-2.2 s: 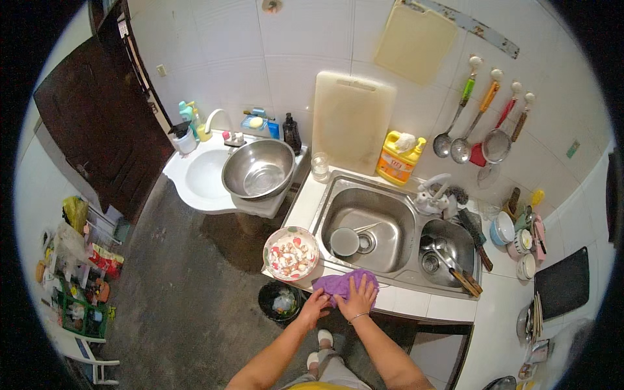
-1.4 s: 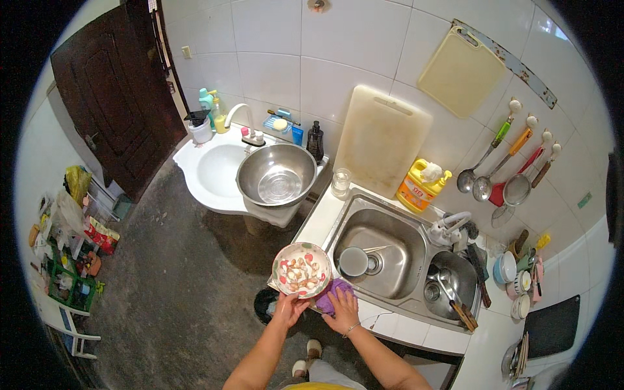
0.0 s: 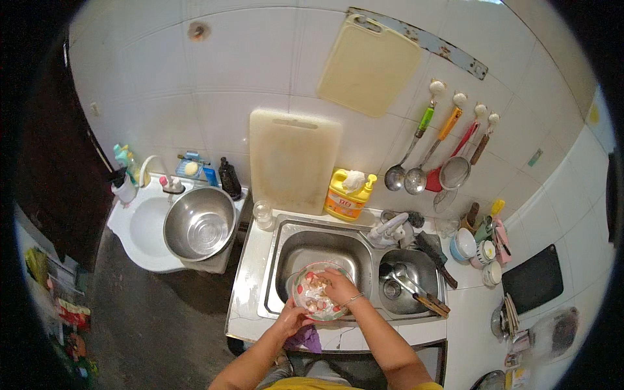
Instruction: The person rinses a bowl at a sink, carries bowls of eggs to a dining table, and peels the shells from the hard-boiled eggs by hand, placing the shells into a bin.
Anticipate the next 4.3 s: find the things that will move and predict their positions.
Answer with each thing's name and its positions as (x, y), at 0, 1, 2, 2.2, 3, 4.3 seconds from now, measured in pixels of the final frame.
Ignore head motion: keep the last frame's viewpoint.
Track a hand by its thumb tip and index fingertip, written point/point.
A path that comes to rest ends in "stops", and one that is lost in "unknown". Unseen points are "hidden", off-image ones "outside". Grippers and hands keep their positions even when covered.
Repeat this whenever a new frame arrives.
strawberry-patterned bowl of garlic cloves: (320, 291) (312, 275) (316, 269) (319, 266) (336, 260) (288, 280)
left hand: (308, 310)/(305, 293) (304, 297)/(293, 281) (307, 288)/(295, 270) (313, 285)/(299, 264) (334, 279)/(329, 249) (281, 302)/(273, 288)
right hand: (325, 286)/(316, 277) (314, 280)/(305, 272) (311, 281)/(308, 271) (312, 279)/(312, 268) (320, 270)/(316, 259) (308, 273)/(303, 263)

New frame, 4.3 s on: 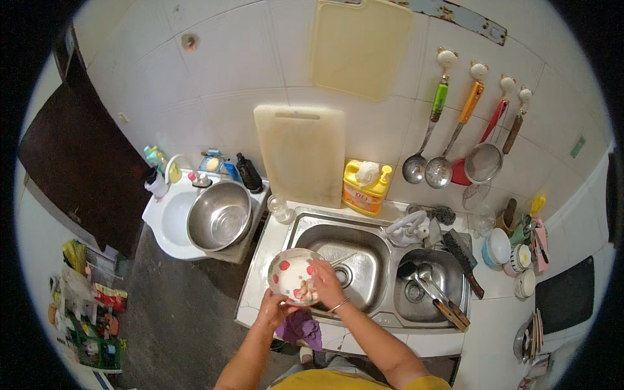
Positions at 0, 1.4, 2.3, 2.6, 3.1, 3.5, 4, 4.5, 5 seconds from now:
purple cloth: (301, 329) (346, 334) (403, 312) (409, 299) (399, 293) (398, 294) (386, 297) (396, 298) (389, 304)
strawberry-patterned bowl of garlic cloves: (296, 277) (246, 293) stops
left hand: (287, 298)/(283, 283) (277, 316)/(285, 316) (403, 299)/(404, 298) (400, 281)/(403, 284) (383, 271)/(393, 277) (388, 281)/(394, 274) (377, 284)/(379, 276) (387, 283)/(389, 279) (381, 291)/(383, 287)
right hand: (313, 272)/(311, 262) (347, 331)/(358, 320) (398, 313)/(392, 306) (445, 299)/(440, 298) (462, 284)/(456, 283) (485, 283)/(481, 284) (501, 275)/(497, 275) (513, 269)/(514, 268) (514, 270)/(516, 268)

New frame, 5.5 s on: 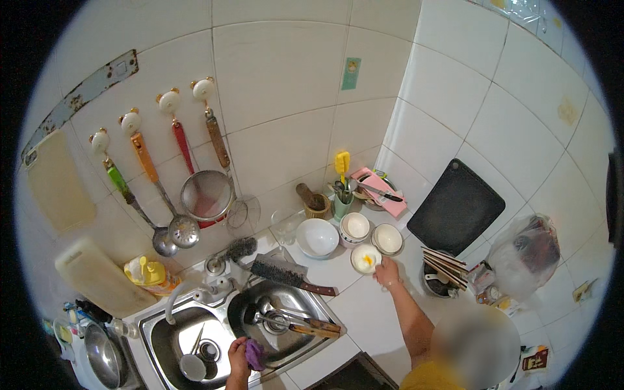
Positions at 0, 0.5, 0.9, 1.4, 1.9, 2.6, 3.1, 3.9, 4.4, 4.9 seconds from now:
purple cloth: (254, 355) (239, 368) outside outside outside hidden hidden hidden hidden hidden
small white bowl with yellow motif: (366, 258) (302, 356) outside outside outside outside hidden hidden hidden hidden
left hand: (245, 343)/(245, 338) (228, 361)/(220, 349) outside outside outside unknown
right hand: (378, 266)/(375, 259) (322, 344)/(318, 336) (288, 388)/(284, 378) outside/(265, 385) outside/(244, 389) outside unknown

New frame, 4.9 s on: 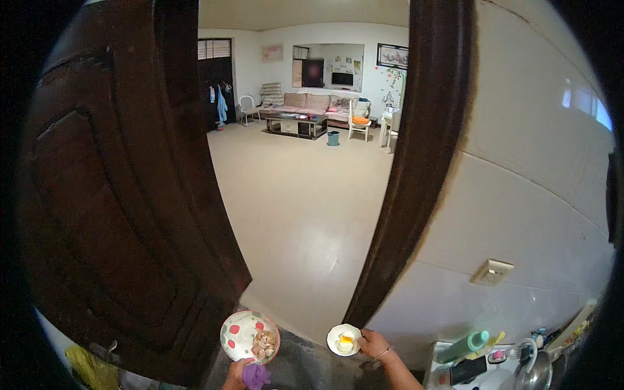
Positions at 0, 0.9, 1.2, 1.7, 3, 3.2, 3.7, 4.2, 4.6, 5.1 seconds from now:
purple cloth: (255, 376) (252, 305) (262, 301) (280, 311) (282, 250) (289, 229) (304, 189) (314, 161) (322, 147) (329, 135)
strawberry-patterned bowl of garlic cloves: (250, 337) (271, 278) (282, 275) (295, 280) (299, 234) (292, 206) (301, 175) (319, 150) (316, 140) (331, 128)
small white bowl with yellow motif: (344, 340) (432, 341) (468, 325) hidden (331, 239) (334, 206) (345, 167) (355, 158) (352, 141) (361, 133)
left hand: (247, 358)/(256, 370) (257, 293)/(262, 297) (261, 287)/(268, 296) (284, 297)/(288, 300) (283, 244)/(286, 254) (278, 218)/(285, 227) (294, 187)/(299, 194) (313, 159)/(315, 161) (314, 149)/(316, 150) (329, 134)/(331, 136)
right hand: (358, 339)/(360, 337) (446, 343)/(446, 338) (477, 327)/(486, 308) (497, 332)/(504, 314) (339, 240)/(345, 235) (341, 206)/(343, 202) (352, 167)/(352, 166) (360, 157)/(361, 156) (356, 141)/(356, 140) (364, 133)/(366, 132)

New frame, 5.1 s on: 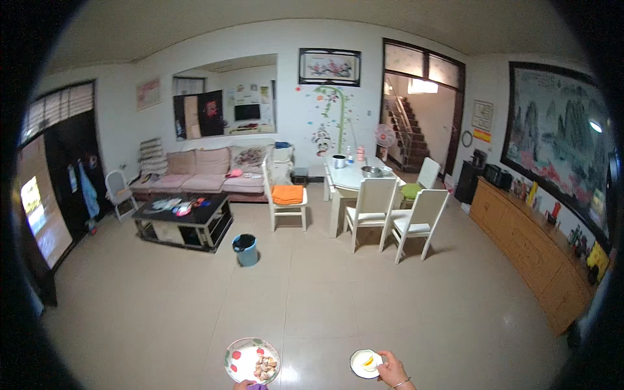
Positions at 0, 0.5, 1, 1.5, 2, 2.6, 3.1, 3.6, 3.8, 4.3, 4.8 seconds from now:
purple cloth: (257, 387) (273, 306) (285, 249) (294, 213) (276, 210) (235, 204) (240, 198) (247, 194) (250, 196) (268, 189) (284, 185)
strawberry-patterned bowl of garlic cloves: (253, 362) (278, 280) (272, 235) (295, 199) (272, 198) (237, 192) (243, 185) (251, 180) (257, 184) (279, 180) (297, 179)
small white bowl with yellow motif: (367, 364) (359, 284) (330, 232) (338, 207) (319, 193) (289, 194) (297, 196) (300, 198) (302, 197) (310, 187) (322, 184)
left hand: (255, 381)/(264, 389) (273, 297)/(280, 303) (274, 247)/(277, 249) (293, 206)/(294, 211) (273, 204)/(274, 207) (236, 198)/(236, 200) (240, 192)/(241, 193) (248, 188)/(250, 190) (253, 192)/(254, 194) (272, 185)/(274, 187) (289, 182)/(290, 186)
right hand: (379, 366)/(380, 354) (369, 286)/(369, 279) (339, 234)/(339, 229) (344, 208)/(343, 204) (324, 193)/(322, 189) (292, 195)/(294, 192) (300, 198)/(302, 195) (302, 200)/(306, 198) (303, 200)/(307, 198) (310, 190)/(314, 188) (322, 186)/(327, 185)

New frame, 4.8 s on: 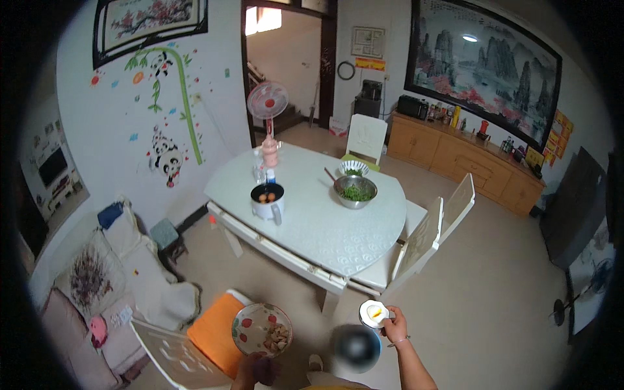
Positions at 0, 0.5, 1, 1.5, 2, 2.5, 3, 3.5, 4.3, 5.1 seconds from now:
purple cloth: (264, 370) (270, 308) (287, 261) (290, 248) (288, 247) (288, 242) (290, 242) (287, 243) (376, 245) (377, 242)
strawberry-patterned bowl of garlic cloves: (262, 331) (278, 269) (305, 236) (310, 229) (309, 228) (312, 224) (314, 220) (314, 220) (314, 220) (309, 219)
small white bowl with yellow motif: (373, 314) (353, 275) (352, 250) (347, 251) (346, 245) (348, 240) (353, 243) (348, 238) stops
left hand: (259, 352)/(271, 355) (271, 300)/(274, 301) (292, 251)/(295, 251) (298, 239)/(301, 243) (297, 239)/(299, 245) (295, 233)/(300, 242) (294, 230)/(301, 236) (290, 229)/(295, 232) (294, 235)/(299, 232) (295, 230)/(300, 230)
right hand: (386, 320)/(387, 309) (362, 281)/(366, 271) (358, 260)/(363, 253) (351, 264)/(359, 257) (351, 258)/(360, 251) (352, 254)/(363, 248) (354, 254)/(367, 250) (341, 255)/(354, 251) (378, 251)/(385, 244) (359, 247)/(368, 248)

